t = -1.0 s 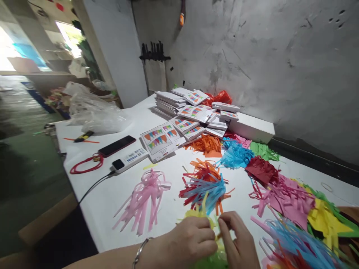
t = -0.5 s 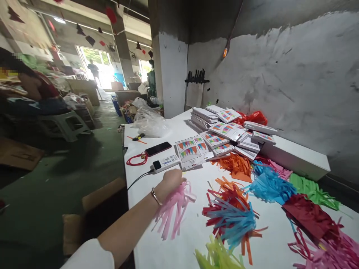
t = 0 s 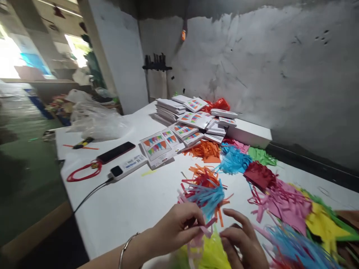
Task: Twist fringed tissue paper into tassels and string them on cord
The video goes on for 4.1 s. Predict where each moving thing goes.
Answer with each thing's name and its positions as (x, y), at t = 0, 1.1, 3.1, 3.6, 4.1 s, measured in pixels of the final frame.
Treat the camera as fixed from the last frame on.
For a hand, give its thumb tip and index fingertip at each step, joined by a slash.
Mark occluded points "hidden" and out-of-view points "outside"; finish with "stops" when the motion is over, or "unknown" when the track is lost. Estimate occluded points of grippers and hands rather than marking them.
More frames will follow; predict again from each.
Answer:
pink tissue tassel: (196, 239) (208, 252) hidden outside outside
dark red tissue tassel: (201, 182) (201, 182) (201, 182) (194, 195) (227, 221)
orange tissue tassel: (204, 175) (204, 175) (204, 175) (204, 175) (228, 200)
white cord with multicolored tassels: (210, 254) (210, 254) (224, 251) (228, 254) (233, 258)
thin metal needle: hidden (228, 220) (270, 219) hidden hidden
left hand: (202, 230)/(203, 230) (215, 213)/(220, 231) unknown
right hand: (223, 236)/(217, 240) (232, 230)/(225, 235) (281, 222)/(278, 222) unknown

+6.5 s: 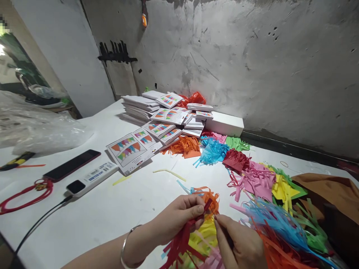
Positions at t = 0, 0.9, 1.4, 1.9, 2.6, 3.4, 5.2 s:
dark red tissue tassel: (182, 241) (185, 251) (196, 261) (208, 261) (208, 261) (208, 261) hidden
orange tissue tassel: (208, 200) (208, 200) (208, 200) (202, 209) (195, 233) (193, 236) hidden
light blue tissue tassel: (190, 191) (190, 191) (190, 191) (190, 191) (190, 191) (190, 191) (184, 216)
white cord with multicolored tassels: (203, 241) (203, 241) (222, 242) (209, 238) stops
thin metal needle: (213, 214) (257, 203) (285, 195) (236, 195) (215, 206) hidden hidden
left hand: (208, 207)/(202, 214) (213, 222)/(207, 232) (218, 243)/(222, 253) (215, 191)/(216, 192) (213, 207)/(207, 206) (216, 214)/(213, 217) (195, 225)/(191, 222)
right hand: (218, 227)/(211, 225) (208, 220)/(203, 222) (276, 198)/(277, 202) (240, 204)/(235, 209) (217, 217)/(213, 222) (216, 221)/(212, 228) unknown

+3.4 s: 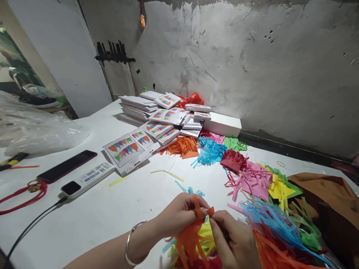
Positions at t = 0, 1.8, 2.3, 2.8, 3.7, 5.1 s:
orange tissue tassel: (190, 236) hidden outside stops
light blue tissue tassel: (169, 245) (170, 229) outside hidden hidden outside
white cord with multicolored tassels: (205, 241) (205, 241) (205, 241) (202, 253) (204, 239) (204, 239)
thin metal needle: hidden hidden (180, 251) hidden hidden (209, 230)
left hand: (212, 213)/(209, 217) (192, 225)/(188, 222) (161, 235)/(162, 245) outside outside (205, 235)/(205, 231)

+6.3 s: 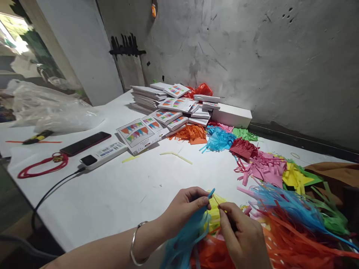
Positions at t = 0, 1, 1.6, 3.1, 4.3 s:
light blue tissue tassel: (186, 238) (185, 240) (184, 241) (183, 245) (183, 256)
left hand: (212, 199)/(212, 200) (213, 200)/(210, 201) (213, 200)/(210, 201) (210, 203)/(209, 204) (212, 217)/(219, 218)
right hand: (222, 212)/(217, 213) (220, 215)/(214, 216) (220, 216)/(214, 216) (220, 217)/(214, 216) (214, 209)/(213, 216)

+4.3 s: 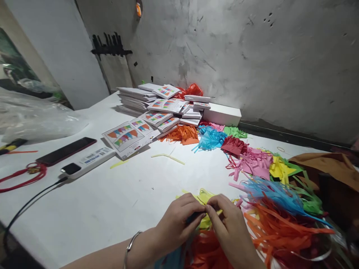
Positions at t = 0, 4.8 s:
light blue tissue tassel: (175, 256) (152, 169)
white cord with multicolored tassels: (205, 218) (193, 206)
left hand: (203, 214)/(209, 214) (161, 159)/(164, 155)
right hand: (205, 206)/(204, 213) (284, 209)/(280, 202)

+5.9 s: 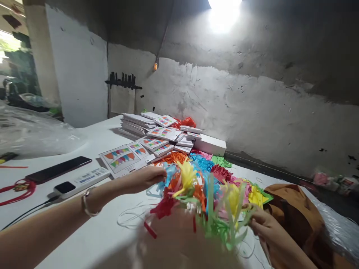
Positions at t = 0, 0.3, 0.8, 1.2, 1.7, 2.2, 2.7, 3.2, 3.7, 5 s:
dark red tissue tassel: (166, 205) (171, 194) (167, 220) (177, 208) (181, 224) (187, 196) (177, 229) (173, 222) hidden hidden
orange tissue tassel: (156, 203) (161, 196) (151, 230) (167, 212) (168, 229) (179, 194) (160, 224) (153, 222) (150, 228) (135, 195)
light blue tissue tassel: (168, 176) (154, 182) (141, 214) (160, 196) (155, 223) (172, 193) (144, 252) outside outside (158, 188)
white cord with multicolored tassels: (203, 200) (205, 203) (201, 228) (207, 217) (207, 232) (210, 211) (197, 227) (196, 236) (201, 234) (143, 184)
left hand: (167, 174)/(161, 178) (165, 163)/(159, 169) (176, 173)/(169, 175) (181, 184)/(173, 184) (180, 192)/(177, 191) (195, 162)/(190, 173) outside outside (197, 250)/(194, 253) (175, 159)/(168, 166)
right hand: (250, 218)/(256, 233) (266, 209)/(262, 213) (259, 201)/(258, 208) (265, 219)/(264, 224) (268, 219)/(267, 226) (242, 188)/(247, 199) (203, 247)/(199, 267) outside outside unknown

